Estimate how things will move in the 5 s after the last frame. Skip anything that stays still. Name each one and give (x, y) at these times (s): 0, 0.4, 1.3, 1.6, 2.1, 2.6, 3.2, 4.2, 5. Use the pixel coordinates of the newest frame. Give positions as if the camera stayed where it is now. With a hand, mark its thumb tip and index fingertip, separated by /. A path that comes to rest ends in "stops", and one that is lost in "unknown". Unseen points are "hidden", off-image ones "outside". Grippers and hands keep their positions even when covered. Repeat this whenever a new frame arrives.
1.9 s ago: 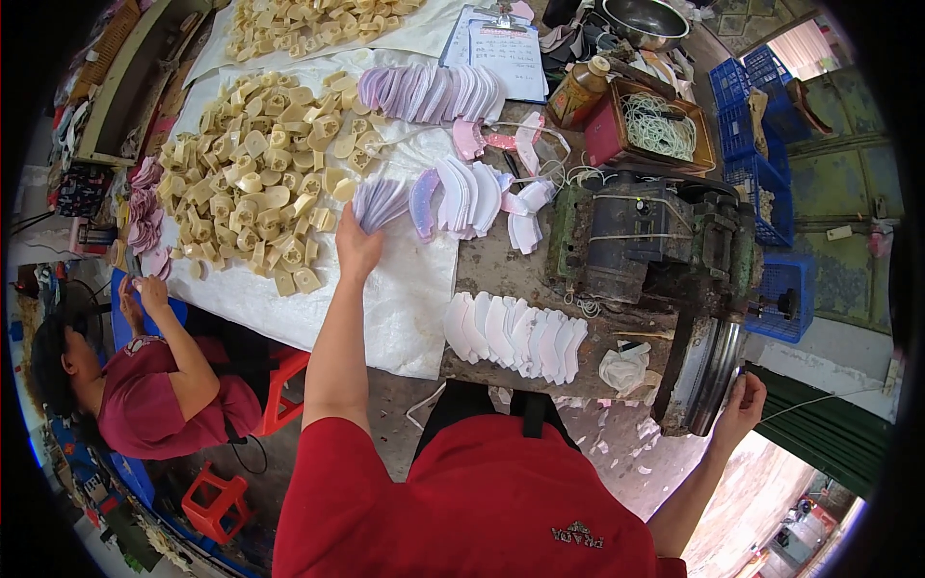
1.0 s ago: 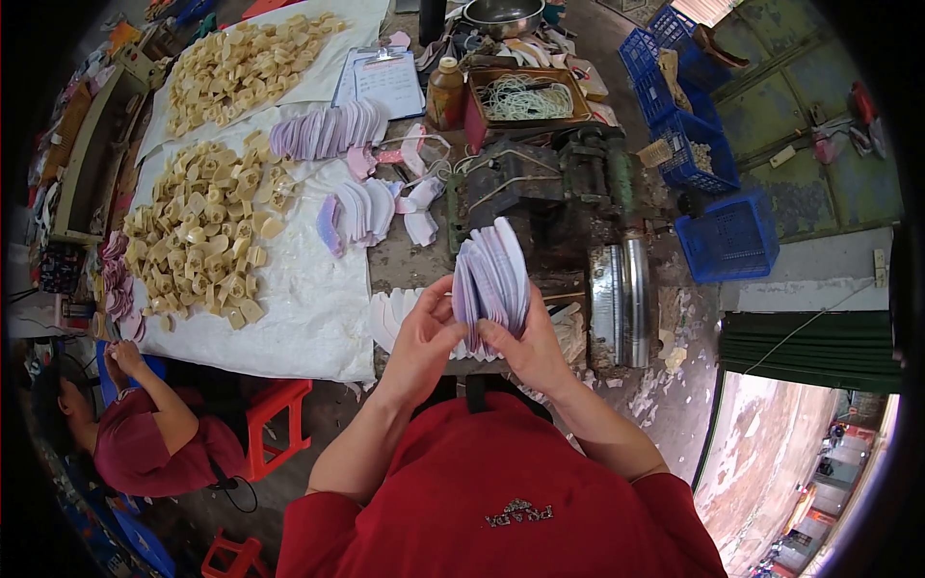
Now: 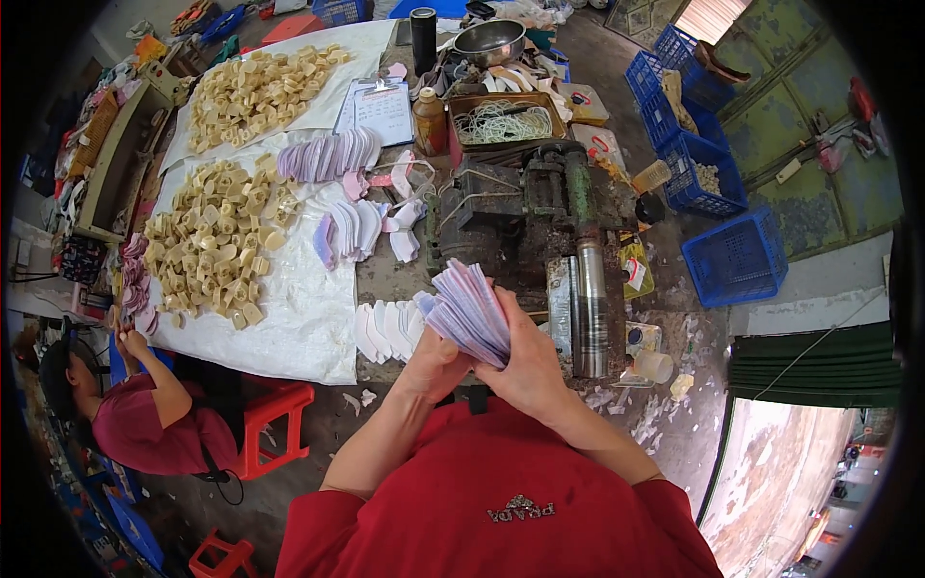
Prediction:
stack of curved lilac fabric pieces: (467, 312) (467, 316) (489, 315) (532, 342) (460, 327) (417, 326) (491, 310) (539, 366) (363, 310)
curved pink-lilac fabric piece: hidden hidden (545, 323) (618, 317) (506, 318) hidden hidden hidden hidden
curved pink-lilac fabric piece: hidden hidden hidden hidden hidden hidden (580, 310) (556, 329) hidden
left hand: (453, 342)/(487, 284) (474, 331)/(486, 281) (516, 333)/(505, 305) (521, 361)/(534, 320) (460, 346)/(463, 308) (434, 354)/(428, 319) (519, 334)/(511, 298) (530, 386)/(540, 346) (375, 336)/(372, 319)
right hand: (474, 362)/(497, 287) (498, 348)/(495, 318) (568, 320)/(574, 315) (629, 312)/(629, 312) (622, 301)/(628, 291) (606, 309)/(608, 302) (594, 315)/(597, 315) (622, 295)/(626, 282) (641, 296)/(644, 288)

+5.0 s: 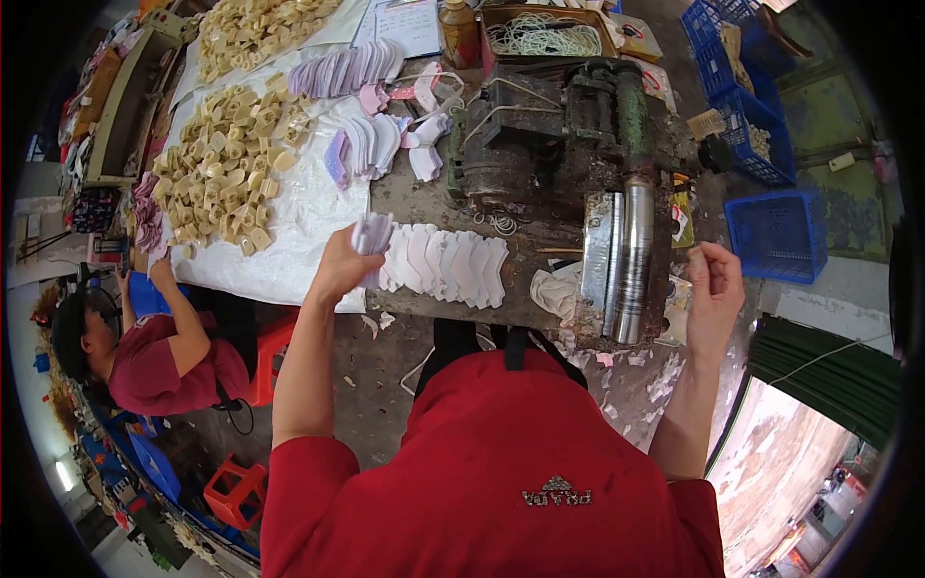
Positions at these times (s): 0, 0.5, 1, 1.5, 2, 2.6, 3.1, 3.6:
stack of curved lilac fabric pieces: (371, 234) (506, 265) (568, 298) (433, 251) (397, 243) (496, 243) (581, 298) (361, 273)
curved pink-lilac fabric piece: hidden (540, 260) (658, 276) (469, 237) hidden hidden hidden hidden
left hand: (383, 264)/(382, 244) (544, 291)/(529, 223) (548, 312)/(581, 260) (436, 277)/(441, 235) (414, 270)/(411, 228) (533, 271)/(520, 226) (560, 321)/(589, 270) (353, 289)/(360, 256)
right hand: (690, 255)/(694, 246) (550, 276)/(562, 271) (675, 271)/(674, 271) (673, 254)/(677, 248) (633, 264)/(639, 252) (615, 270)/(625, 269) (660, 268)/(662, 265) unknown

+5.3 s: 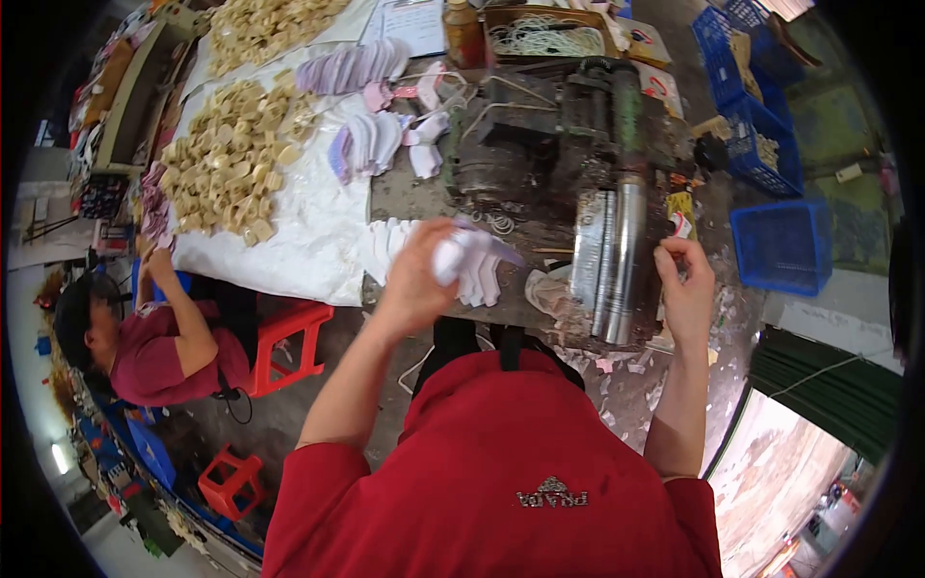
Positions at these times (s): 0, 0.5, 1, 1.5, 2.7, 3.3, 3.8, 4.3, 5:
stack of curved lilac fabric pieces: (455, 257) (378, 250) (513, 259) (567, 304) (479, 253) (505, 253) (498, 264) (393, 247) (474, 235)
curved pink-lilac fabric piece: hidden hidden (556, 250) (636, 279) hidden hidden hidden hidden hidden
curved pink-lilac fabric piece: hidden hidden hidden hidden (512, 255) (663, 249) (552, 262) hidden hidden
left hand: (456, 276)/(462, 230) (380, 279)/(386, 241) (559, 291)/(539, 221) (545, 319)/(582, 269) (521, 283)/(507, 215) (509, 274)/(509, 232) (494, 288)/(504, 238) (409, 275)/(402, 235) (509, 263)/(496, 218)
right hand: (659, 253)/(662, 246) (663, 235)/(664, 229) (556, 271)/(570, 263) (642, 278)/(643, 274) (519, 279)/(530, 261) (682, 255)/(683, 254) (654, 255)/(662, 245) (643, 252)/(647, 245) (609, 267)/(621, 263)

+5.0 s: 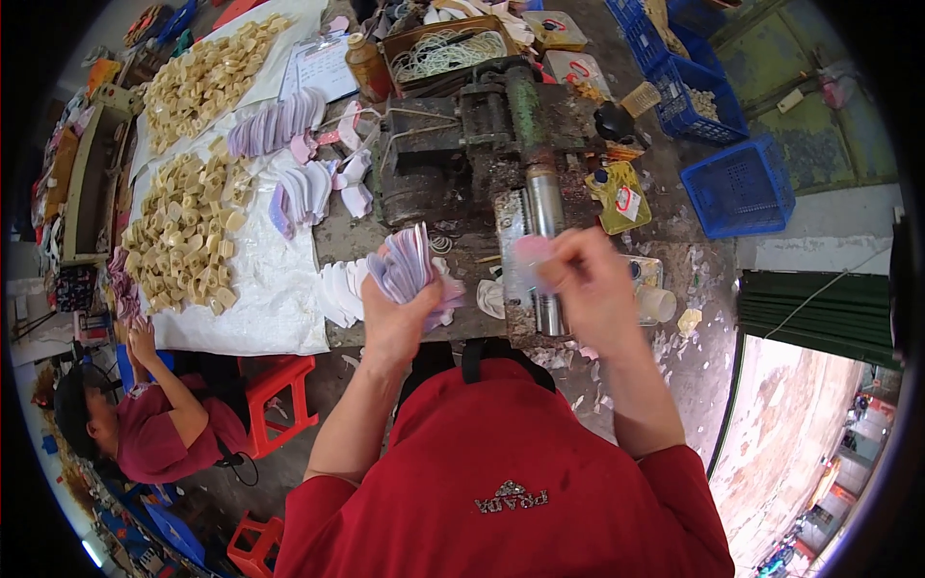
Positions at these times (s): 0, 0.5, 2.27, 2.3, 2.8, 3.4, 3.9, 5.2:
stack of curved lilac fabric pieces: (406, 267) (506, 302) (517, 307) (515, 304) (368, 317) (426, 293) (437, 287) (362, 286)
curved pink-lilac fabric piece: hidden hidden hidden hidden hidden (451, 279) (460, 272) (387, 252)
left hand: (444, 286)/(425, 246) (495, 326)/(507, 272) (503, 328)/(519, 272) (502, 327)/(517, 270) (356, 335)/(369, 302) (468, 322)/(452, 250) (482, 310)/(459, 242) (369, 303)/(363, 265)
right hand: (539, 268)/(551, 262) (582, 247)/(587, 244) (582, 254)/(583, 249) (583, 248)/(584, 242) (597, 234)/(600, 226) (466, 300)/(469, 283) (479, 295)/(488, 278) (593, 246)/(597, 231)

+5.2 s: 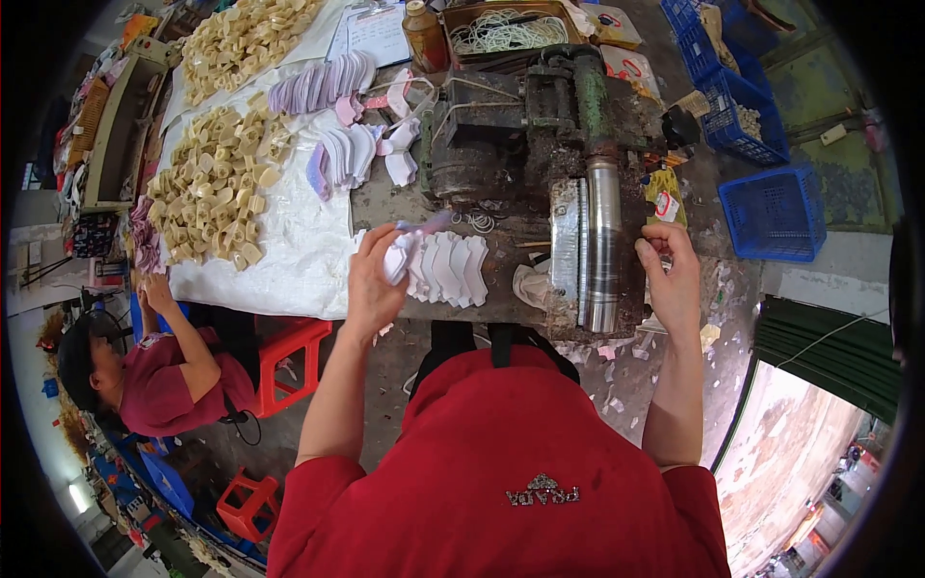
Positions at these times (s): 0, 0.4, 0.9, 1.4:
stack of curved lilac fabric pieces: (399, 256) (402, 281) (481, 273) (536, 273)
curved pink-lilac fabric piece: hidden hidden (531, 262) (626, 270)
left hand: (404, 275)/(403, 235) (404, 302)/(410, 260) (525, 297)/(505, 228) (537, 301)/(547, 241)
right hand: (640, 246)/(646, 231) (646, 238)/(648, 230) (532, 277)/(545, 264) (629, 258)/(629, 256)

